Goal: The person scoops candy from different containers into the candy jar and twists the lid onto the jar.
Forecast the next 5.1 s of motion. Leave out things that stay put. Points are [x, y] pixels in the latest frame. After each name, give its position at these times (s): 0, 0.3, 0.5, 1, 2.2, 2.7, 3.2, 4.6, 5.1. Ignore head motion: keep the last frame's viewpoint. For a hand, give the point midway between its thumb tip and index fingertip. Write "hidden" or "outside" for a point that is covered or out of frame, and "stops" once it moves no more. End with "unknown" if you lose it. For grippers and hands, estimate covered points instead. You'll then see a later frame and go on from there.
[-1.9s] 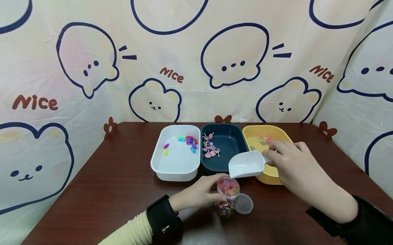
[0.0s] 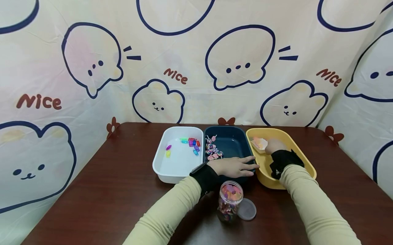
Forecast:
white plastic scoop: hidden hidden hidden hidden [255, 175] [254, 172] [250, 173] [277, 167] [277, 169]
left hand: [262, 170] [262, 170] [261, 168] [233, 163] [239, 192] stops

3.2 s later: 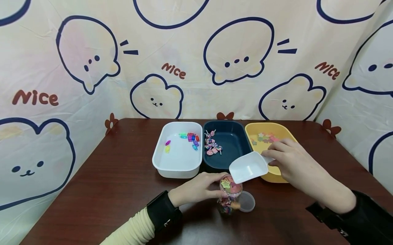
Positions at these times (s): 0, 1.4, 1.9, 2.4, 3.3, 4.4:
white plastic scoop: [249, 167] [276, 160] [276, 162] stops
round translucent jar lid: [246, 201] [246, 201] [246, 201] [246, 201] [247, 198] [228, 183]
right hand: [274, 162] [295, 168] [292, 168] unknown

